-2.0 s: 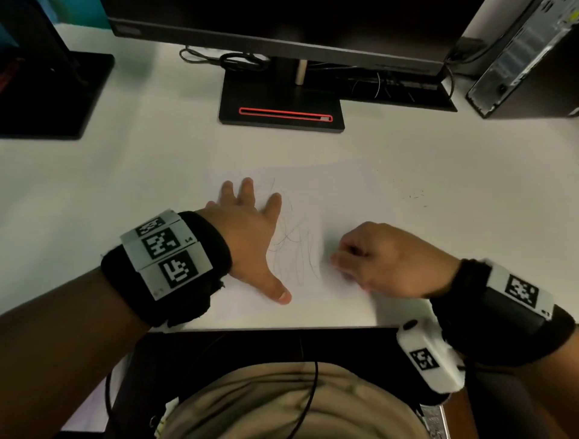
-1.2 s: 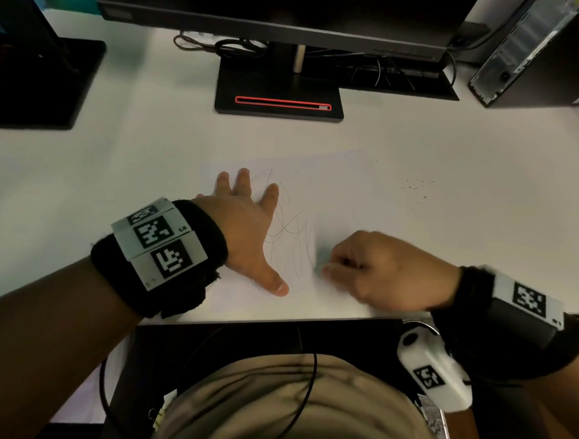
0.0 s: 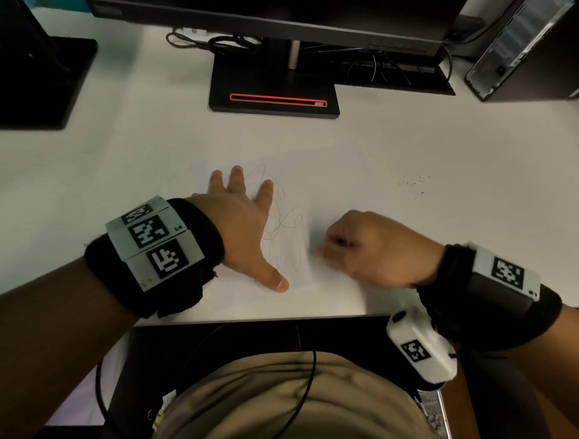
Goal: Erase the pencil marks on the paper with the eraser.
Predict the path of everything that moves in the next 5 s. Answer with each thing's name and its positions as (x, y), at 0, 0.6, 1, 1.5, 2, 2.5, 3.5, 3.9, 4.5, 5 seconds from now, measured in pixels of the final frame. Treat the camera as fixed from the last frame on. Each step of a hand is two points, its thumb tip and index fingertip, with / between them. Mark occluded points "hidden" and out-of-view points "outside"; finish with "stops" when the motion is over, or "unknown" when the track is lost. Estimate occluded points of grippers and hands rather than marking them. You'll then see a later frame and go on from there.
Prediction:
small white eraser: (318, 253) (317, 252) (309, 259) (307, 250) (306, 240) (304, 231) (302, 245) (300, 221) (301, 233) (305, 214)
left hand: (286, 289)/(265, 180) (286, 278)/(307, 196) (297, 287)/(317, 201) (296, 285)/(315, 200) (295, 285)/(315, 200) (294, 286)/(313, 201) (293, 286)/(312, 200) (293, 285)/(308, 203) (293, 287)/(304, 184) (291, 286)/(283, 179)
right hand: (317, 246)/(347, 262) (317, 243)/(347, 263) (310, 249)/(339, 267) (308, 248)/(339, 262) (308, 245)/(337, 259) (310, 227)/(338, 241) (304, 234)/(336, 247) (304, 220)/(330, 235) (303, 224)/(333, 238) (304, 209)/(333, 224)

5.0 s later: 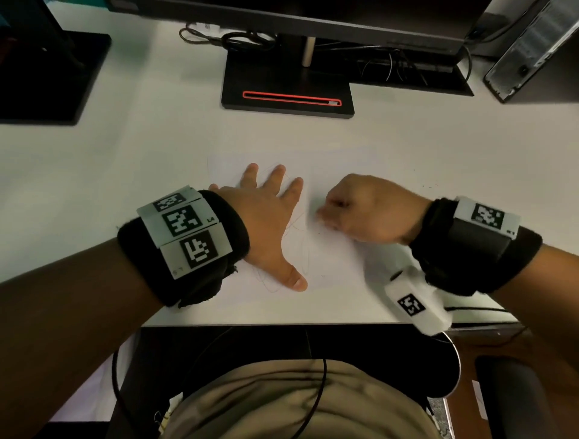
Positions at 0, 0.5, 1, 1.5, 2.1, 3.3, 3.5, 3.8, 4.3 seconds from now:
small white eraser: (318, 216) (316, 208) (303, 219) (297, 221) (301, 206) (299, 224) (299, 231) (299, 233) (297, 273)
left hand: (303, 290)/(296, 180) (303, 291)/(294, 182) (303, 291)/(296, 183) (301, 291)/(295, 184) (302, 292)/(286, 179) stops
right hand: (317, 211)/(347, 228) (316, 204)/(344, 219) (305, 211)/(336, 226) (301, 208)/(334, 219) (300, 198)/(332, 211) (298, 219)/(327, 231) (296, 226)/(325, 239) (295, 228)/(324, 241) (293, 264)/(329, 273)

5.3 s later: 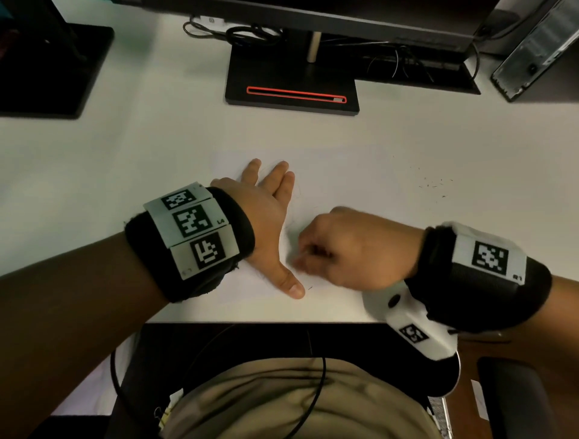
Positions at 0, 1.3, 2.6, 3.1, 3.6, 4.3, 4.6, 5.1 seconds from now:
small white eraser: (293, 261) (430, 193) (332, 213) (367, 201) (438, 190) (415, 146) (329, 233) (314, 243)
left hand: (302, 299)/(289, 175) (259, 278)/(283, 173) (269, 291)/(291, 176) (273, 294)/(280, 176) (252, 298)/(265, 176) (241, 301)/(257, 178) (272, 298)/(267, 181) (274, 299)/(271, 180)
right hand: (292, 253)/(325, 264) (424, 192)/(413, 203) (337, 202)/(312, 221) (370, 193)/(347, 210) (433, 186)/(426, 202) (410, 145)/(400, 150) (332, 235)/(347, 228) (314, 248)/(324, 248)

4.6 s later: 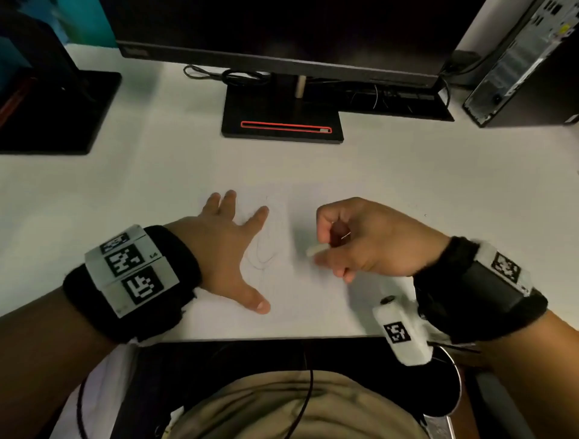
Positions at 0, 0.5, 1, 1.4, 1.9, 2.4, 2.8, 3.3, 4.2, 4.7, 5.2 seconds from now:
small white eraser: (317, 252) (304, 261) (292, 275) (295, 243) (276, 236) (273, 256) (285, 227) (275, 229) hidden hidden hidden
left hand: (266, 314)/(260, 205) (268, 315)/(265, 205) (267, 317)/(265, 207) (266, 316)/(264, 206) (266, 316)/(264, 206) (268, 314)/(266, 206) (269, 314)/(265, 206) (268, 313)/(265, 206) (267, 313)/(251, 203) stops
right hand: (320, 254)/(333, 247) (304, 266)/(313, 266) (295, 281)/(308, 280) (295, 250)/(307, 250) (276, 243)/(287, 244) (275, 258)/(288, 258) (283, 231)/(303, 233) (273, 232)/(292, 236) (270, 222)/(295, 230) (264, 218)/(289, 227) (269, 202)/(293, 210)

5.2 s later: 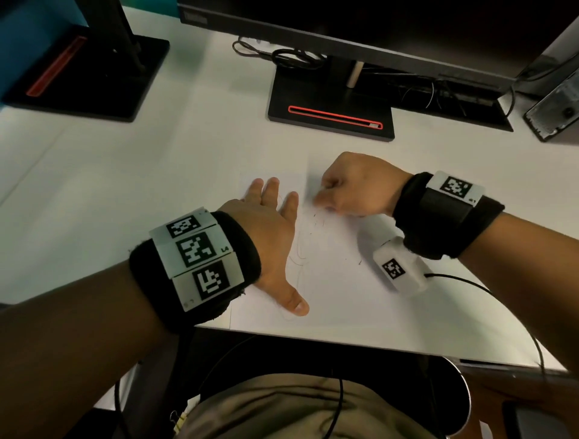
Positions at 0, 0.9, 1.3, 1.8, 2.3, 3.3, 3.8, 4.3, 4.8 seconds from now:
left hand: (304, 313)/(290, 192) (305, 312)/(290, 191) (305, 311)/(286, 189) (305, 309)/(286, 188) (300, 289)/(280, 201) (291, 253)/(264, 193) (290, 251)/(254, 191) (290, 252)/(254, 189) (290, 252)/(254, 186)
right hand: (314, 195)/(339, 207) (309, 188)/(337, 198) (300, 199)/(329, 209) (307, 179)/(330, 190) (317, 177)/(327, 196) (314, 177)/(336, 189) (307, 178)/(332, 186) (294, 197)/(320, 202) (308, 184)/(333, 193)

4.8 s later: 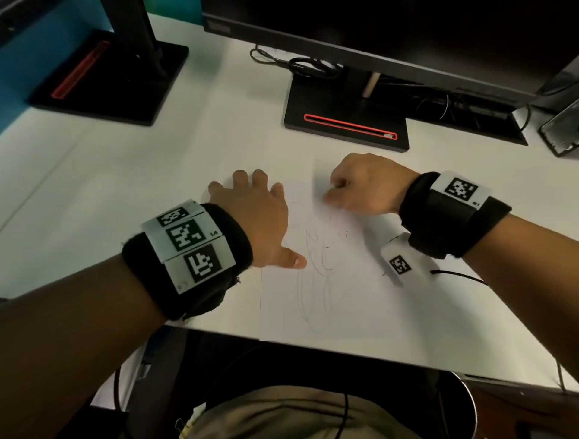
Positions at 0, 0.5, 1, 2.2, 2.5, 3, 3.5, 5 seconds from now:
white paper sheet with pencil scribbles: (348, 254) (348, 254) (348, 254) (348, 253) (361, 235) stops
left hand: (304, 260)/(269, 193) (305, 260)/(271, 192) (304, 257)/(277, 182) (306, 257)/(278, 180) (292, 272)/(273, 180) stops
right hand: (323, 193)/(348, 202) (307, 207)/(332, 213) (297, 206)/(321, 211) (292, 197)/(317, 209) (298, 189)/(317, 205) (281, 206)/(309, 216) (290, 190)/(317, 197) (308, 218)/(333, 222)

